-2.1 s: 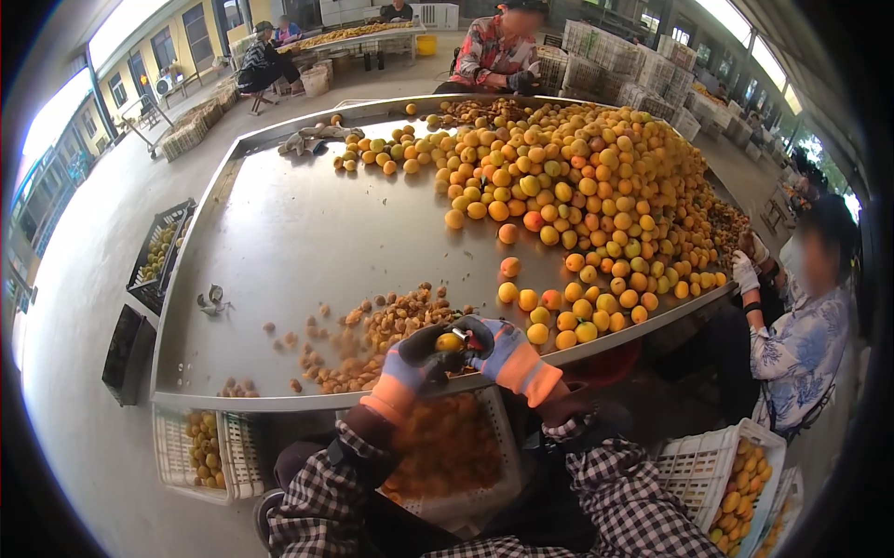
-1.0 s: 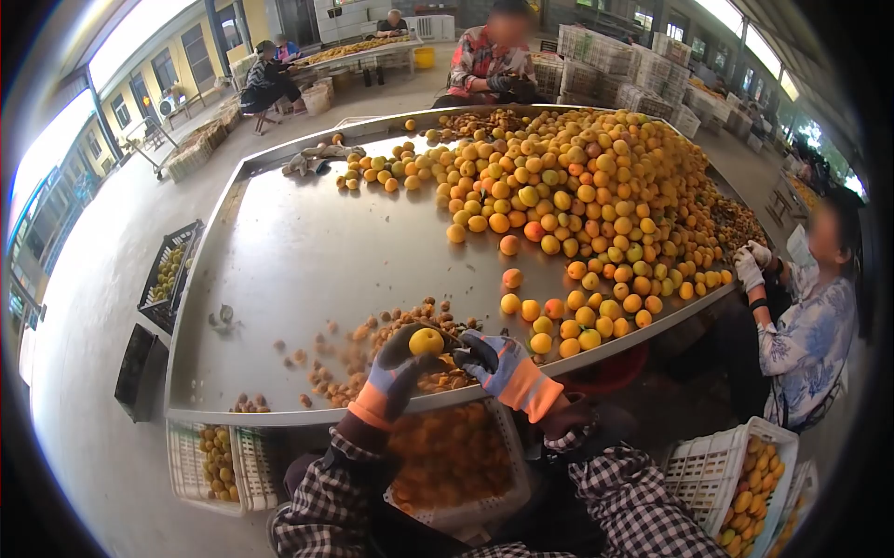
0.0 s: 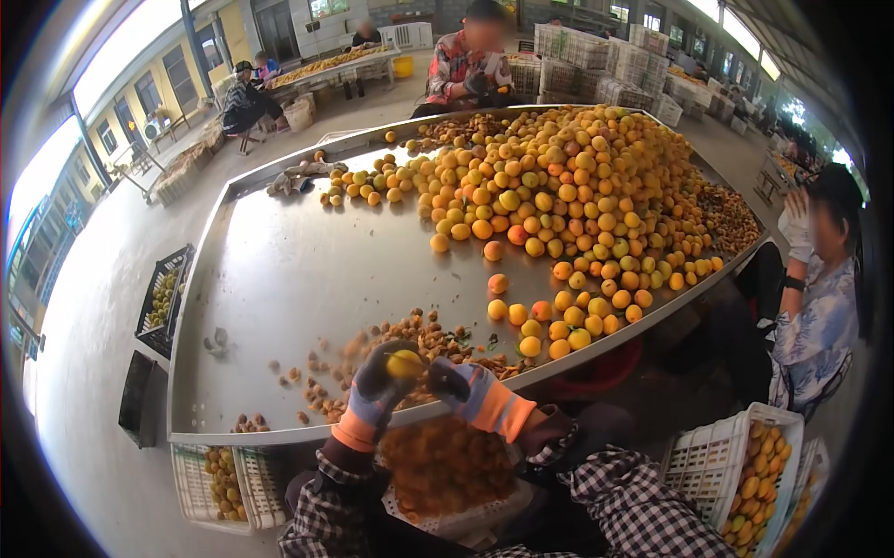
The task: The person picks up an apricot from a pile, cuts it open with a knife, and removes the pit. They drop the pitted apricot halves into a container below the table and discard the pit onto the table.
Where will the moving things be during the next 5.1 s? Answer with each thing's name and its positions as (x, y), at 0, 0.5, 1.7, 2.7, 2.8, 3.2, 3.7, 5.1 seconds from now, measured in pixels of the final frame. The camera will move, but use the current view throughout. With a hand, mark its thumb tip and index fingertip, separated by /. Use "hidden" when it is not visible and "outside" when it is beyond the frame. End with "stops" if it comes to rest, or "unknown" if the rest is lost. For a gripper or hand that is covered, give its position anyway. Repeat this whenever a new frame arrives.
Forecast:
small curved knife: (426, 365) hidden hidden hidden hidden hidden hidden (537, 287)
yellow-green apricot: (404, 364) (401, 364) (423, 348) (425, 345) (425, 344) (429, 344) (430, 349) (448, 374)
left hand: (418, 381)/(411, 344) (400, 372)/(407, 349) (411, 342)/(432, 352) (427, 346)/(435, 339) (423, 344)/(439, 341) (434, 348)/(430, 334) (437, 351)/(434, 337) (462, 379)/(462, 359)
right hand: (433, 387)/(423, 367) (419, 388)/(413, 359) (431, 384)/(427, 354) (434, 371)/(435, 359) (429, 374)/(430, 360) (443, 378)/(449, 349) (444, 373)/(444, 333) (515, 290)/(500, 286)

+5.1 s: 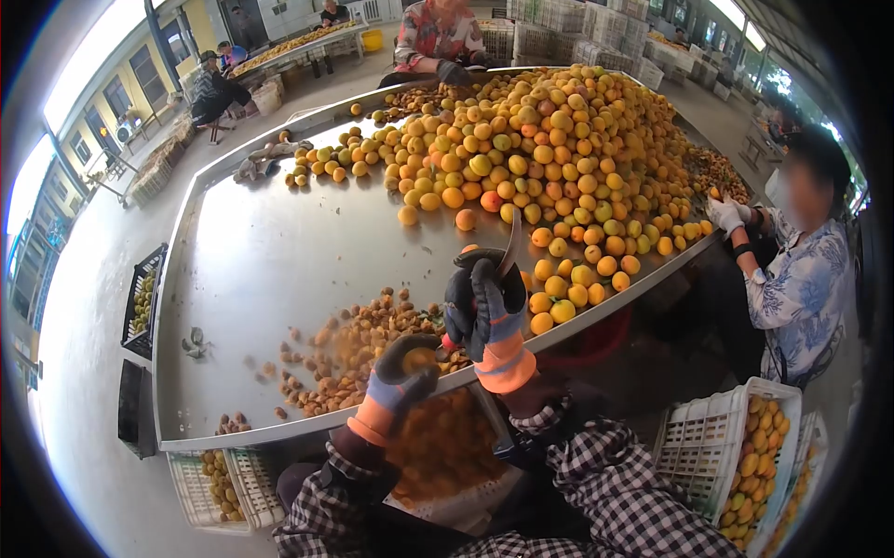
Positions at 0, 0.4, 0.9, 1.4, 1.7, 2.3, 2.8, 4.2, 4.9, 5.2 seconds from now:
small curved knife: (507, 261) (499, 270) (472, 269) (478, 278) (470, 286) (487, 250) (541, 235) (391, 352) hidden hidden
yellow-green apricot: (418, 360) (422, 362) (416, 366) (401, 362) (392, 359) (378, 356) (371, 359) hidden hidden hidden
orange apricot: (495, 287) (495, 287) (495, 287) (495, 287) (495, 287) (495, 287) (495, 287) (380, 338) (383, 347) (387, 345)
left hand: (433, 365)/(432, 342) (436, 370)/(435, 348) (433, 368)/(428, 347) (431, 371)/(427, 350) (431, 366)/(425, 348) (384, 351)/(378, 330) (377, 350)/(377, 337) (371, 355)/(360, 322) (382, 362)/(371, 334) (377, 363)/(374, 331)
right hand: (481, 266)/(465, 262) (468, 277)/(451, 273) (462, 273)/(441, 275) (469, 273)/(451, 280) (468, 279)/(452, 287) (476, 246)/(458, 262) (522, 241)/(519, 245) (407, 375)/(398, 350) (401, 381)/(395, 362) (401, 379)/(393, 359)

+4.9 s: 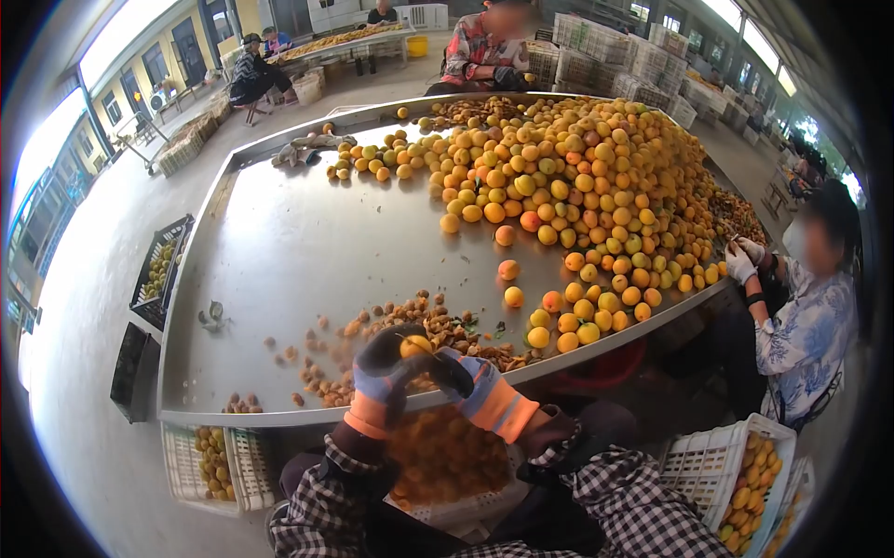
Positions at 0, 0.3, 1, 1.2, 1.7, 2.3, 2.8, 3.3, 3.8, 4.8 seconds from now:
small curved knife: hidden hidden hidden hidden hidden hidden hidden hidden (465, 342) (435, 351)
orange apricot: (415, 347) (419, 346) (420, 342) (423, 341) (420, 339) (411, 337) (414, 333) (417, 329) (423, 334) (416, 336)
left hand: (426, 359)/(418, 331) (425, 359)/(423, 328) (428, 352)/(437, 334) (428, 346)/(432, 329) (416, 336)/(435, 339) (401, 327)/(428, 339) (399, 325)/(407, 332) (414, 335)/(425, 328) (416, 355)/(431, 332) (418, 342)/(420, 320)
right hand: (437, 381)/(434, 362) (440, 378)/(433, 358) (430, 375)/(426, 355) (435, 371)/(434, 355) (429, 366)/(426, 351) (432, 369)/(441, 336) (421, 359)/(422, 321) (432, 359)/(445, 316) (444, 358)/(441, 318) (431, 352)/(439, 333)

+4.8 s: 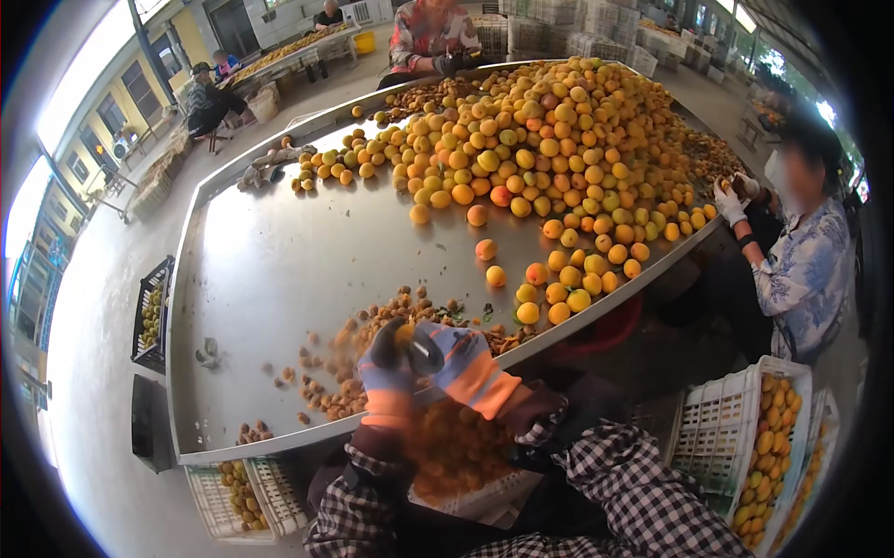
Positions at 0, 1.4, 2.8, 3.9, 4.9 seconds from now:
small curved knife: (420, 349) (480, 280) (527, 250) (631, 231) (449, 360)
reddish-orange apricot: (485, 250) (485, 250) hidden (486, 249) (390, 358)
left hand: (403, 343)/(400, 320) (468, 365)/(467, 351) (433, 344)/(429, 338) (491, 255)/(480, 242) (411, 365)/(385, 335)
right hand: (416, 351)/(421, 330) (452, 297)/(445, 283) (513, 244)/(492, 261) (616, 231)/(604, 245) (452, 372)/(451, 355)

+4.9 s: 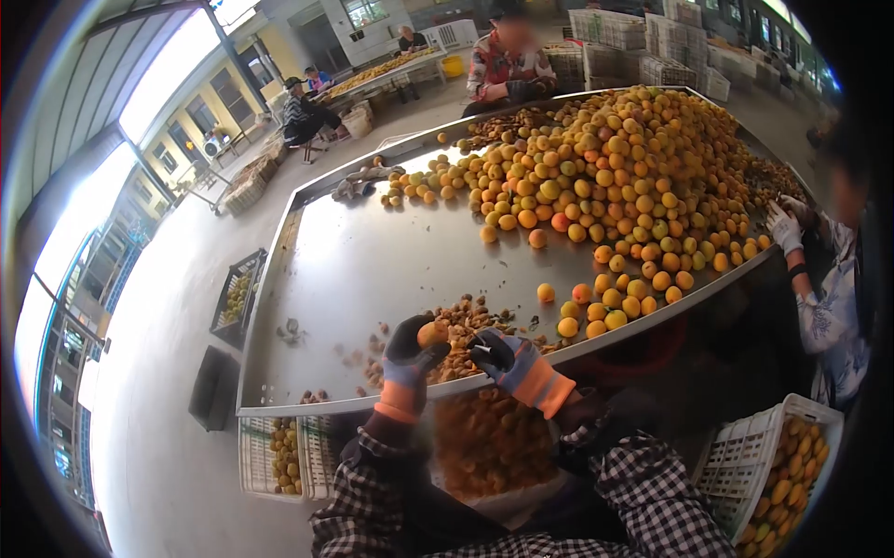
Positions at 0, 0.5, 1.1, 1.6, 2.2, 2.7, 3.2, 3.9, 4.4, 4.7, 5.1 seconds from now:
small curved knife: (478, 345) (467, 345) (459, 350) (463, 347) (458, 344) (475, 333) (579, 270) (558, 281) (520, 312) (503, 326) (498, 331)
reddish-orange apricot: (432, 335) (425, 324) (415, 328) (418, 325) (411, 332) (289, 456) hidden hidden hidden hidden hidden
golden-yellow apricot: (567, 326) (567, 326) (567, 326) (567, 326) (567, 326) (567, 326) (567, 326) (532, 309) (481, 324) stops
left hand: (447, 344)/(432, 319) (451, 338)/(439, 314) (454, 356)/(449, 329) (458, 356)/(450, 329) (448, 348)/(439, 330) (305, 457)/(308, 447) (321, 506)/(325, 502) (505, 334)/(512, 324) (487, 328)/(485, 309) (481, 332)/(482, 302) (482, 333)/(487, 304)
right hand: (478, 354)/(480, 341) (470, 361)/(468, 349) (466, 368)/(463, 356) (470, 367)/(467, 355) (465, 366)/(458, 355) (470, 353)/(464, 348) (561, 291)/(572, 280) (534, 318)/(539, 290) (515, 332)/(515, 316) (508, 343)/(506, 326) (508, 350)/(501, 332)

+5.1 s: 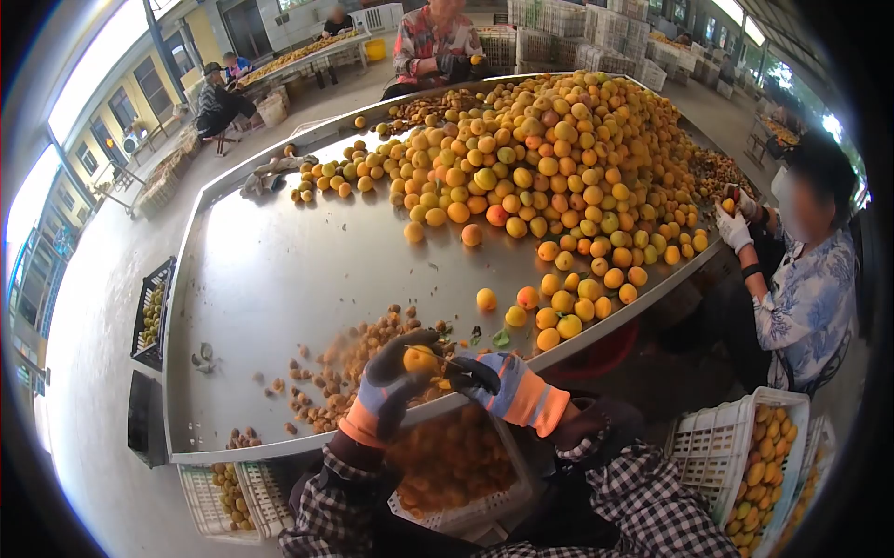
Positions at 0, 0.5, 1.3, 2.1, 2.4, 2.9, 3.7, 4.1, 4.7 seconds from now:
small curved knife: (447, 364) (440, 363) (440, 372) hidden hidden hidden hidden (429, 348) (435, 412)
golden-yellow apricot: (419, 360) (420, 361) (414, 370) (406, 362) (404, 355) (387, 351) (407, 351) (415, 336) (400, 459)
left hand: (430, 375)/(430, 332) (429, 372)/(430, 342) (417, 382)/(423, 352) (409, 366)/(410, 342) (387, 356)/(421, 370) (387, 350)/(404, 344) (406, 356)/(426, 343) (391, 367)/(399, 336) (381, 372)/(381, 337)
right hand: (461, 386)/(451, 365) (457, 386)/(448, 368) (435, 395)/(428, 379) (423, 395)/(421, 375) (415, 393)/(412, 369) (393, 360)/(393, 330) (461, 352)/(468, 318) (414, 375)/(407, 332) (430, 428)/(403, 401)

